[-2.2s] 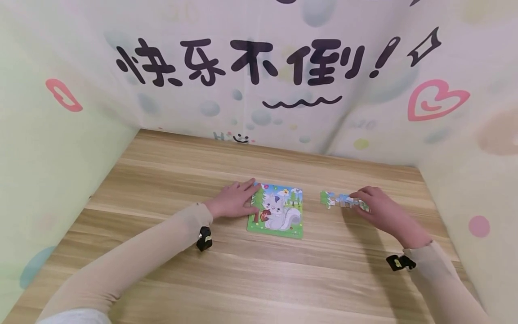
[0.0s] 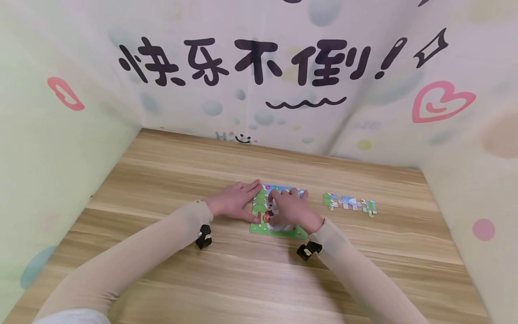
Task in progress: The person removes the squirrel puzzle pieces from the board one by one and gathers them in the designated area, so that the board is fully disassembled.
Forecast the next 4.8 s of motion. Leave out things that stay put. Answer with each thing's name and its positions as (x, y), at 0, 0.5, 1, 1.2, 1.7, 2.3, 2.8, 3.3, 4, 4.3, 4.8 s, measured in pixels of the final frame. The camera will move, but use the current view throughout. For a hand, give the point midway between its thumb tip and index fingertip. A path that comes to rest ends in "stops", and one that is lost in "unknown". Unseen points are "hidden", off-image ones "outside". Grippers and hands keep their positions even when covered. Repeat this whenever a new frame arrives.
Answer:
puzzle piece with green tree and squirrel cheek: (262, 207) (262, 207) (262, 206) (262, 205) (262, 206) (263, 204) (264, 205) (265, 205) (291, 208) (307, 212) (328, 218)
right hand: (269, 213) (268, 211) (267, 210) (267, 210) (266, 209) (268, 207) (266, 208) (269, 210) (292, 213) (308, 217) (330, 222)

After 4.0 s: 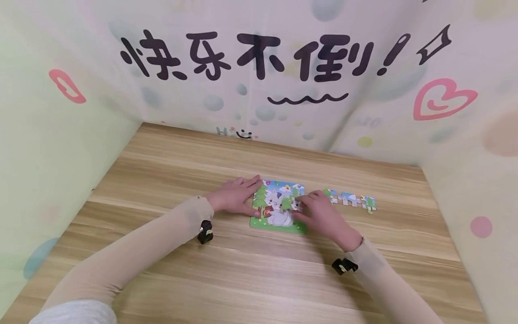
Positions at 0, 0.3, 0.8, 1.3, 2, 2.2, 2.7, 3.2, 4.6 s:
puzzle piece with green tree and squirrel cheek: (291, 203) (307, 208) (327, 214) (332, 213) stops
right hand: (292, 209) (308, 212) (329, 218) (335, 218) stops

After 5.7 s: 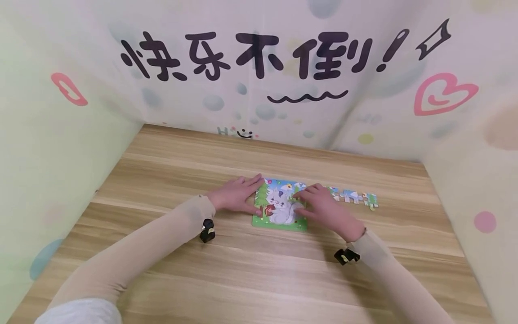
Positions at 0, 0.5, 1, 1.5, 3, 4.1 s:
right hand: (294, 205) (281, 201) (280, 204) (280, 205) (279, 201) (286, 204)

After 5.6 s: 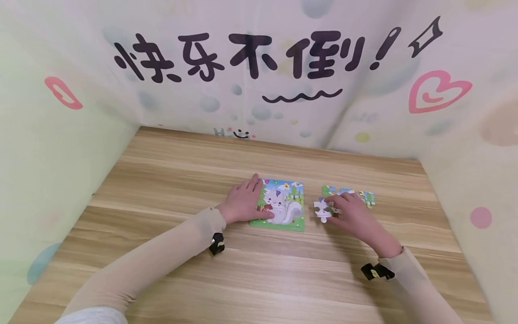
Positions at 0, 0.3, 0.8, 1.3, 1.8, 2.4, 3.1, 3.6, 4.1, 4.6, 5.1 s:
puzzle piece with white squirrel body: (322, 211) (341, 213) (352, 215) (351, 214) (352, 214) (351, 209) stops
right hand: (326, 211) (344, 213) (352, 217) (352, 216) (352, 215) (354, 212) (305, 207) (289, 208) (289, 207) stops

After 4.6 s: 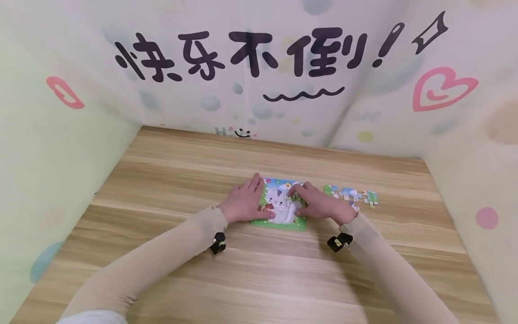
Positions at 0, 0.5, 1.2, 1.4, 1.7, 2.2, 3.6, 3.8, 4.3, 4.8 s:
puzzle piece with squirrel tail: (295, 205) (294, 204) (294, 204) (297, 206) (305, 209) (348, 214) (374, 218) stops
right hand: (291, 205) (292, 203) (292, 207) (295, 206) (308, 210) (342, 214) (379, 220) (378, 219) (377, 219) (322, 220)

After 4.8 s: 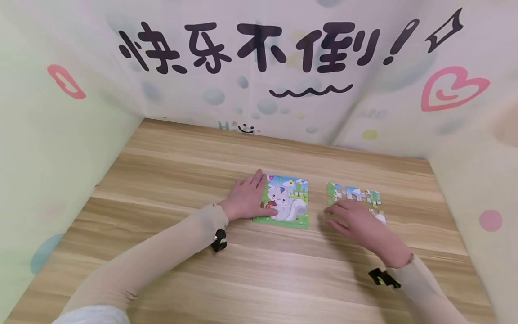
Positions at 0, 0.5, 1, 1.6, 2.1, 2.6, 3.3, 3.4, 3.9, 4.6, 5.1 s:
corner puzzle piece with trunk and acorn: (264, 218) (264, 218) (264, 218) (264, 218) (265, 207) (265, 207) (265, 207) (266, 207) (270, 207) (301, 217) (325, 227)
left hand: (271, 193) (270, 190) (264, 198) stops
right hand: (325, 218) (287, 220) (285, 218) (270, 208) (267, 209) (267, 207) (267, 207) (268, 208) (268, 209) (296, 217) (324, 228)

